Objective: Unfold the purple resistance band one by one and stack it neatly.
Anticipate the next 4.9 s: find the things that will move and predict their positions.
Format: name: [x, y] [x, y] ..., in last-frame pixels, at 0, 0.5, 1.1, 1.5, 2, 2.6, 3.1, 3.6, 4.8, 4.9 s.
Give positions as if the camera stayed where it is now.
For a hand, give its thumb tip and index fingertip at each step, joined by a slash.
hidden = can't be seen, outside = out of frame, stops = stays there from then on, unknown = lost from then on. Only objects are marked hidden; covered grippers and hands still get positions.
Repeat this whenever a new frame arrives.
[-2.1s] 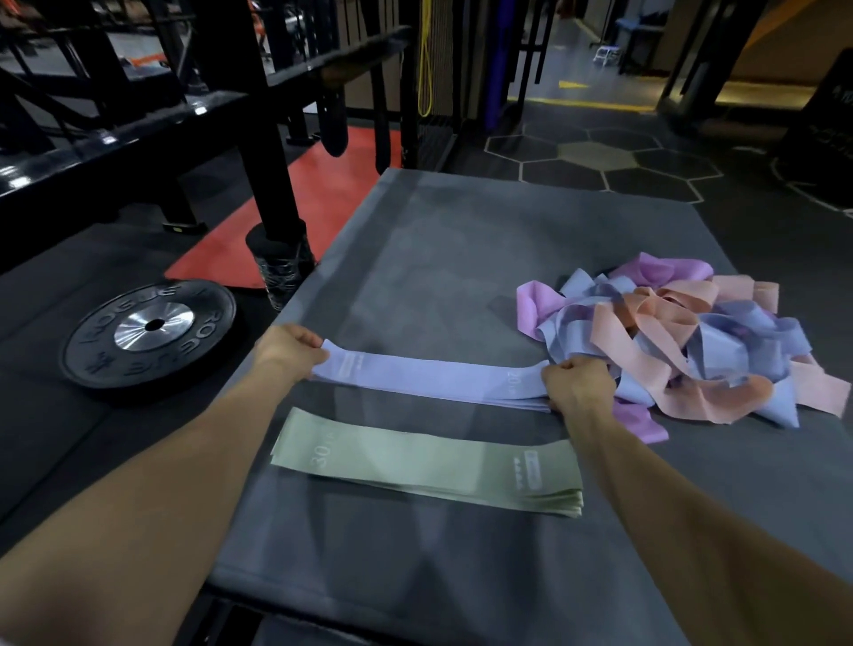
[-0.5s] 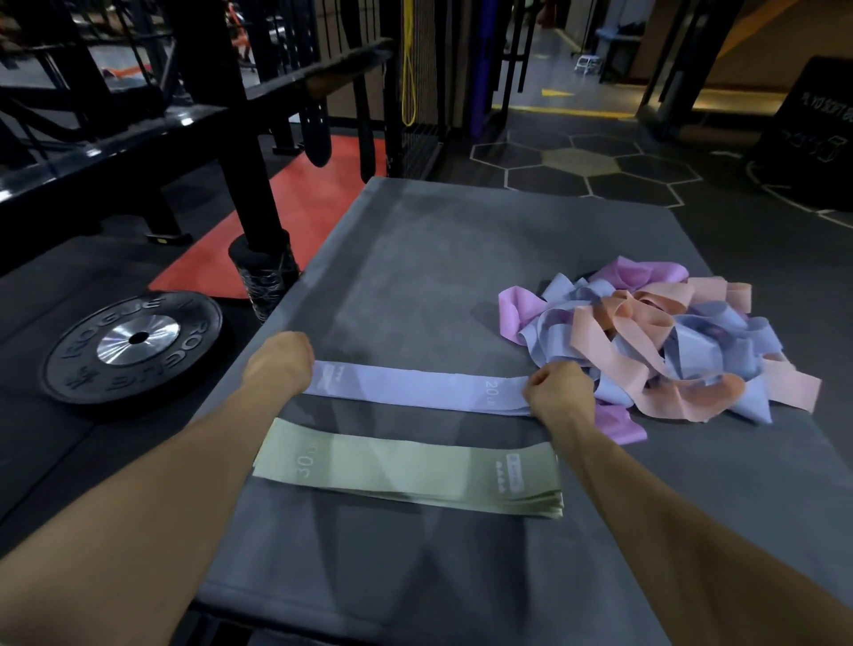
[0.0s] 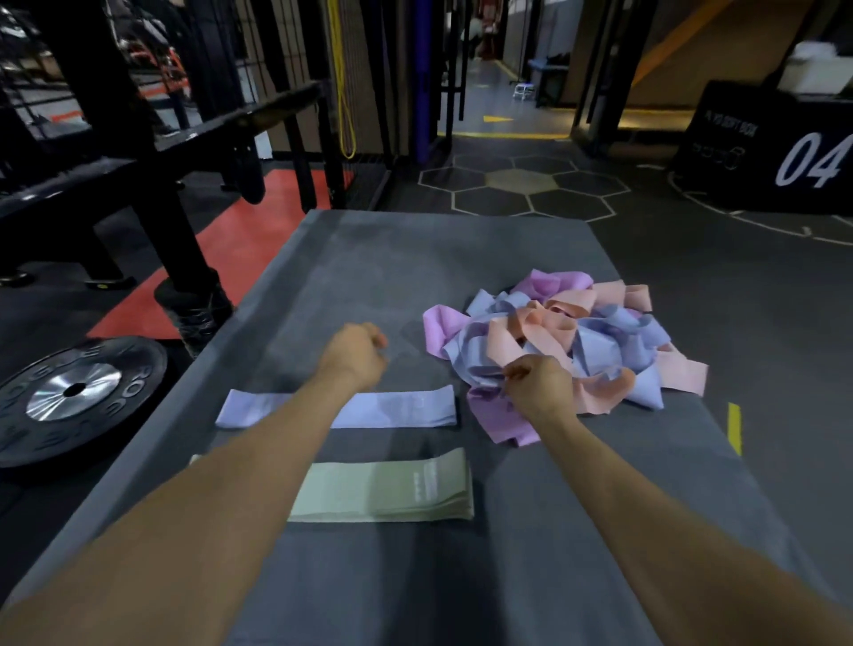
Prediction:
lavender resistance band: hidden [488, 355] [524, 298] [561, 232] [588, 263] [643, 367] [658, 373] [723, 467] [648, 455] [663, 457]
peach resistance band: [513, 353] [527, 360] [576, 348] [564, 370] stops
left hand: [376, 355]/[381, 344] [484, 371]/[474, 338] [524, 239]/[518, 247] [568, 149]/[573, 156] [546, 198]/[523, 200] [658, 335]/[652, 330] [641, 360]/[644, 365] [657, 406]/[656, 328] [639, 330]/[682, 333] [640, 314]/[694, 337]
right hand: [517, 379]/[506, 372] [556, 364]/[548, 361] [577, 309]/[571, 304] [539, 278]/[556, 265] [596, 259]/[601, 256] [642, 316]/[639, 328] [681, 329]/[662, 324] [702, 330]/[707, 338] [660, 324]/[666, 352] [658, 319]/[673, 358]

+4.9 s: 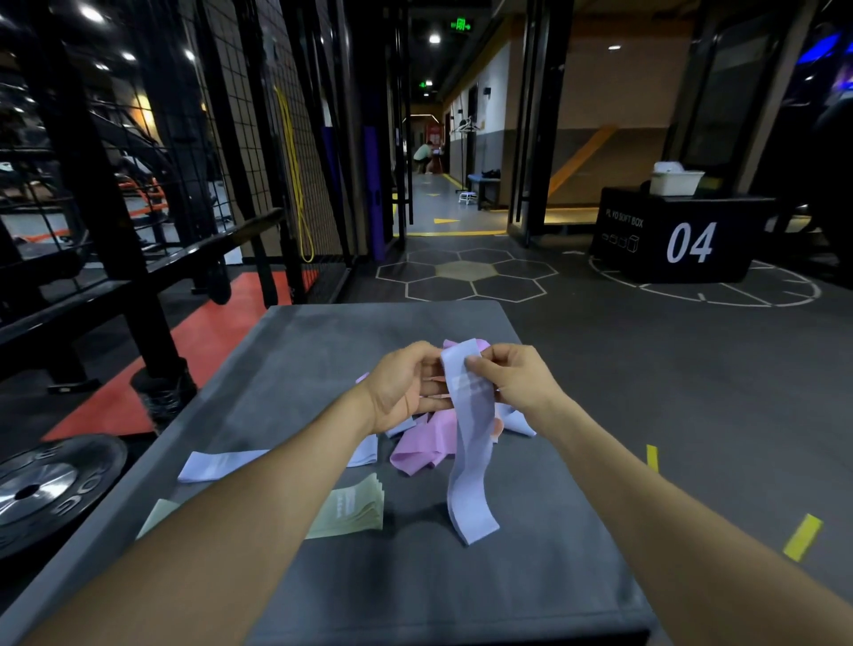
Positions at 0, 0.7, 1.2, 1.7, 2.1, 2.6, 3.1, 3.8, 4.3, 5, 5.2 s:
lavender resistance band: [473, 440] [459, 436] [462, 416] [443, 423] [400, 425] [385, 397] [287, 395] [273, 440] [278, 456] stops
left hand: [447, 353]/[472, 362] [432, 353]/[439, 356] [459, 420]/[467, 407] [440, 436]/[437, 444] [391, 426]/[389, 434] [384, 370]/[390, 358] [262, 368]/[248, 353] [186, 435]/[188, 430] [193, 449]/[188, 454] [186, 465]/[186, 461] [183, 460]/[196, 455]
right hand: [466, 357]/[479, 379] [444, 391]/[442, 387] [476, 362]/[478, 364] [481, 377]/[487, 376] [457, 376]/[461, 368] [382, 344]/[377, 343] [345, 427]/[359, 429] [378, 431]/[373, 429] [379, 434]/[380, 439] [381, 436]/[389, 438] [386, 442]/[379, 442]

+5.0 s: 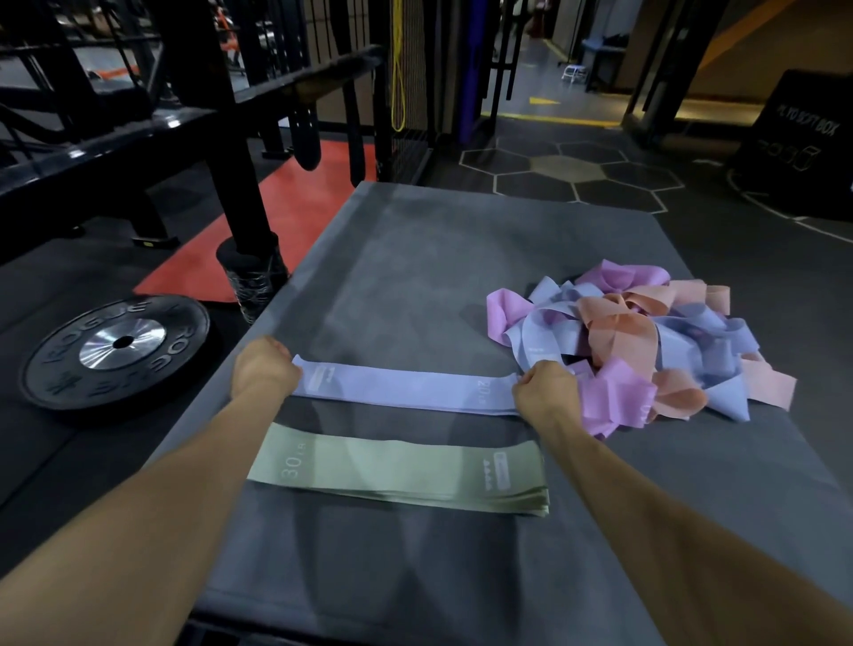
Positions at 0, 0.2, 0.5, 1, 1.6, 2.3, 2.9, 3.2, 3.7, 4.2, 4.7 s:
lavender resistance band: [407, 388] [411, 389] [415, 391] [494, 483] stops
lavender resistance band: hidden hidden hidden [539, 339] [555, 341] [655, 249] [754, 263] [775, 275] [773, 309] [822, 474] [795, 482]
left hand: [286, 369]/[285, 364] [282, 364]/[298, 362] [282, 369]/[298, 364] [391, 327]/[401, 327] [539, 359]/[542, 355] [672, 179]/[682, 169] [820, 98]/[828, 98] [788, 120]/[811, 113] [656, 227]/[677, 220] [693, 364]/[719, 376] [835, 412]/[793, 357]
right hand: [525, 379]/[531, 381] [531, 389]/[518, 385] [533, 389]/[522, 384] [563, 349]/[551, 352] [601, 360]/[587, 360] [663, 251]/[671, 236] [755, 261]/[753, 256] outside/[837, 310] outside outside outside

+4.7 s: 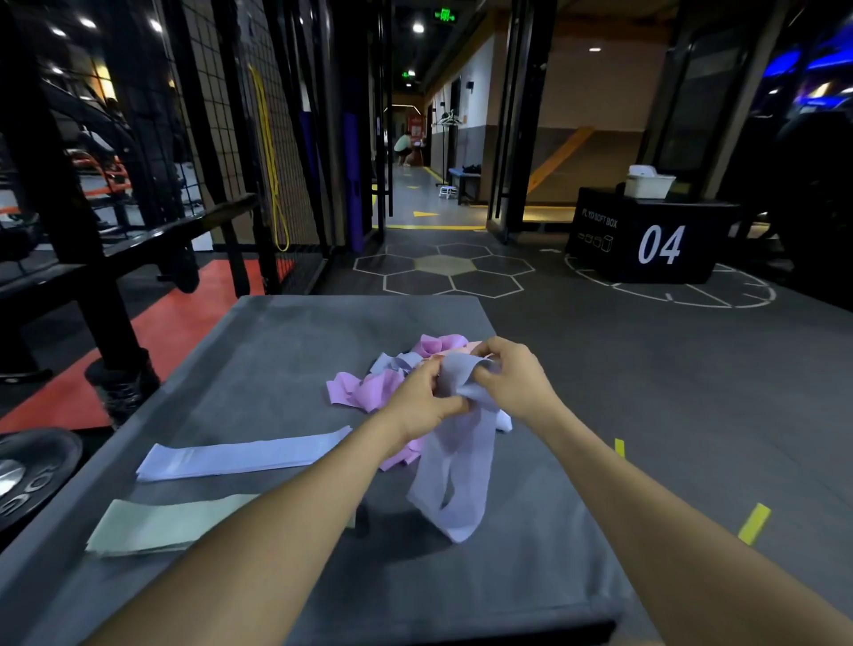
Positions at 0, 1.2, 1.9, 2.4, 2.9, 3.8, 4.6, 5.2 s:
lavender resistance band: [460, 446] [446, 482] [454, 468] [432, 453] [424, 460] [333, 437] [243, 446] [247, 451]
left hand: [469, 400]/[459, 375] [345, 462]/[351, 449] [378, 467]/[373, 453] [317, 446]/[332, 437] [325, 433]/[328, 434] [235, 430]/[235, 425] [147, 443]/[148, 437] [150, 455]/[151, 451]
right hand: [473, 367]/[468, 364] [560, 444]/[538, 433] [549, 449]/[547, 421] [540, 469]/[521, 459] [517, 448]/[517, 454] [443, 427]/[440, 419] [350, 433]/[350, 428] [361, 433]/[366, 428]

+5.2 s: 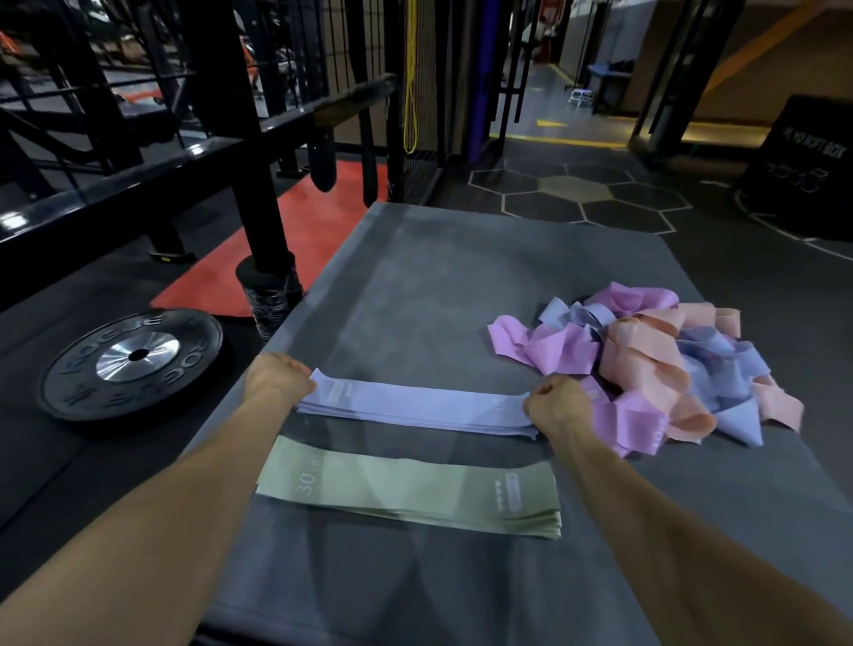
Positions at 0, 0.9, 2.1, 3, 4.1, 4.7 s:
lavender resistance band: [418, 405] [418, 406] [360, 395] stops
lavender resistance band: hidden [718, 377] [738, 365] [827, 354] [751, 365] [740, 463]
left hand: [306, 381]/[305, 374] [299, 385]/[323, 374] [630, 366]/[634, 351] [740, 358]/[730, 313] [601, 335]/[610, 319] [695, 352]/[728, 305]
right hand: [539, 401]/[540, 394] [529, 407]/[518, 391] [725, 402]/[715, 384] [836, 305]/[815, 308] [849, 341]/outside [736, 357]/[715, 354]

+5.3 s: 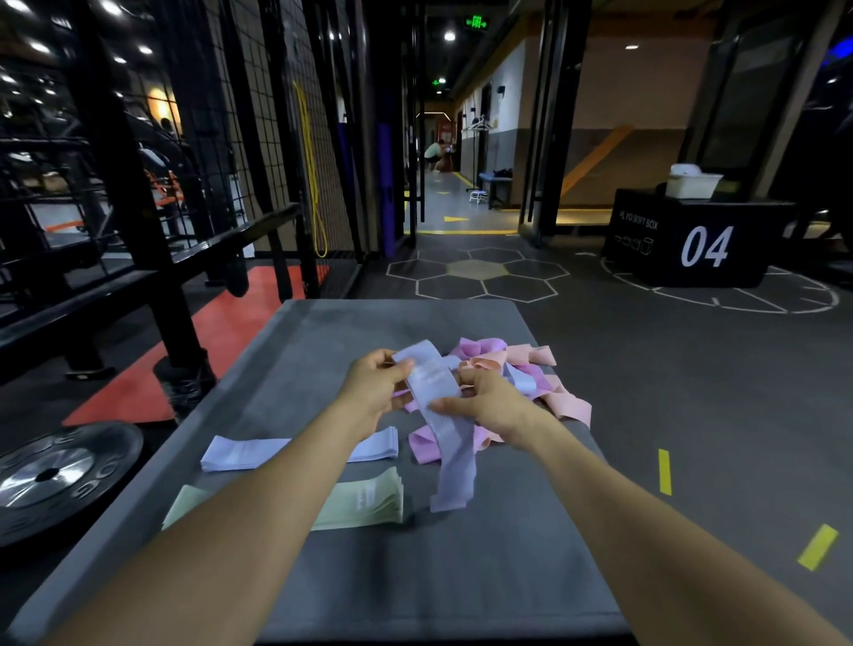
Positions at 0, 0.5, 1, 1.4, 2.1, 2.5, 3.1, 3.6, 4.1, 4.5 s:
lavender resistance band: [448, 424] [404, 420] [400, 437] [353, 427] [289, 434] [290, 438] [293, 440] [290, 440] [296, 436] [296, 436]
left hand: [411, 364]/[409, 366] [320, 378]/[324, 369] [304, 392]/[316, 383] [260, 421]/[263, 411] [205, 433]/[213, 426] [206, 444]/[213, 440] [203, 442]/[204, 447] [199, 448]/[197, 446] [216, 423]/[219, 420] [389, 388]/[395, 385]
right hand: [422, 403]/[436, 404] [454, 448]/[485, 454] [485, 463]/[486, 458] [471, 434]/[462, 437] [394, 422]/[396, 424] [393, 429]/[399, 429] [399, 427]/[403, 431] [396, 428]/[400, 427] [407, 421]/[404, 426] [476, 395]/[474, 398]

